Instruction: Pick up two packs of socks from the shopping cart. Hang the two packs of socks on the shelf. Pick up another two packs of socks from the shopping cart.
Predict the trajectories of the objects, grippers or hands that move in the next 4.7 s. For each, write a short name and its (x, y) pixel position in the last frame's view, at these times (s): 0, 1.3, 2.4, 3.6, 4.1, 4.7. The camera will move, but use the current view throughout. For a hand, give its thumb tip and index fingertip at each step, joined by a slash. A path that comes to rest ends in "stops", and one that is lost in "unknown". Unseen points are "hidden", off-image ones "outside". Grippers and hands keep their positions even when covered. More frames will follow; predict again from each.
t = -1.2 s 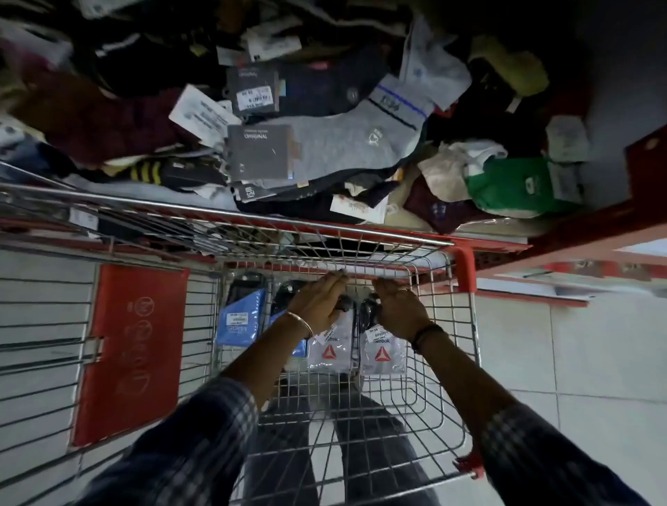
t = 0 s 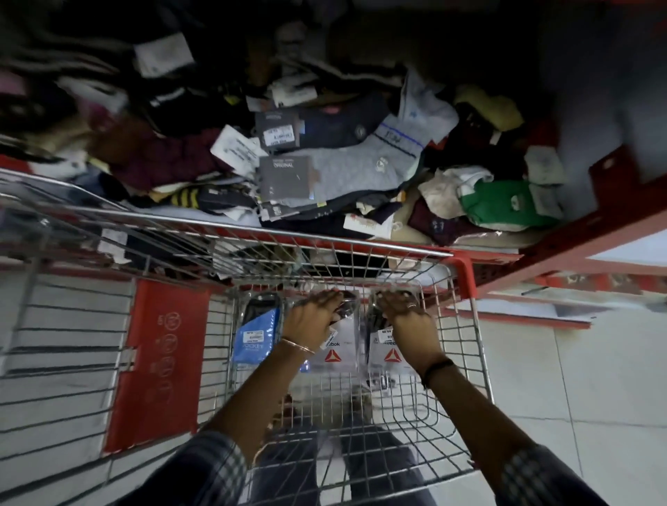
grey Reebok sock pack: (333, 336) hidden outside hidden hidden hidden
grey Reebok sock pack: (389, 336) outside outside hidden hidden hidden

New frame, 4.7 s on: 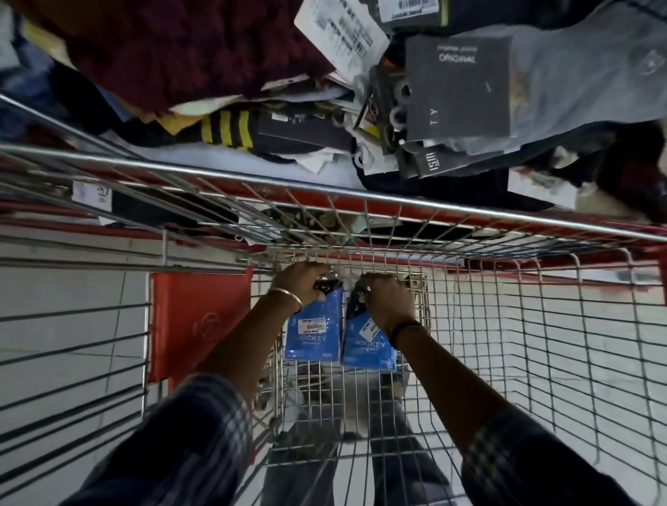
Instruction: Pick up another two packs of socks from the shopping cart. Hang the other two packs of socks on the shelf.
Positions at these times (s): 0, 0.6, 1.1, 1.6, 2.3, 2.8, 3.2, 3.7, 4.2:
blue Jockey sock pack: (315, 321) (313, 325) (312, 345) (302, 328) hidden hidden hidden hidden hidden
blue Jockey sock pack: (369, 330) (373, 348) (399, 364) outside hidden hidden hidden hidden hidden
left hand: (322, 295)/(328, 265) (315, 284)/(324, 269) (303, 334)/(327, 299) unknown
right hand: (370, 289)/(366, 282) (364, 300)/(362, 297) (430, 352)/(391, 318) unknown

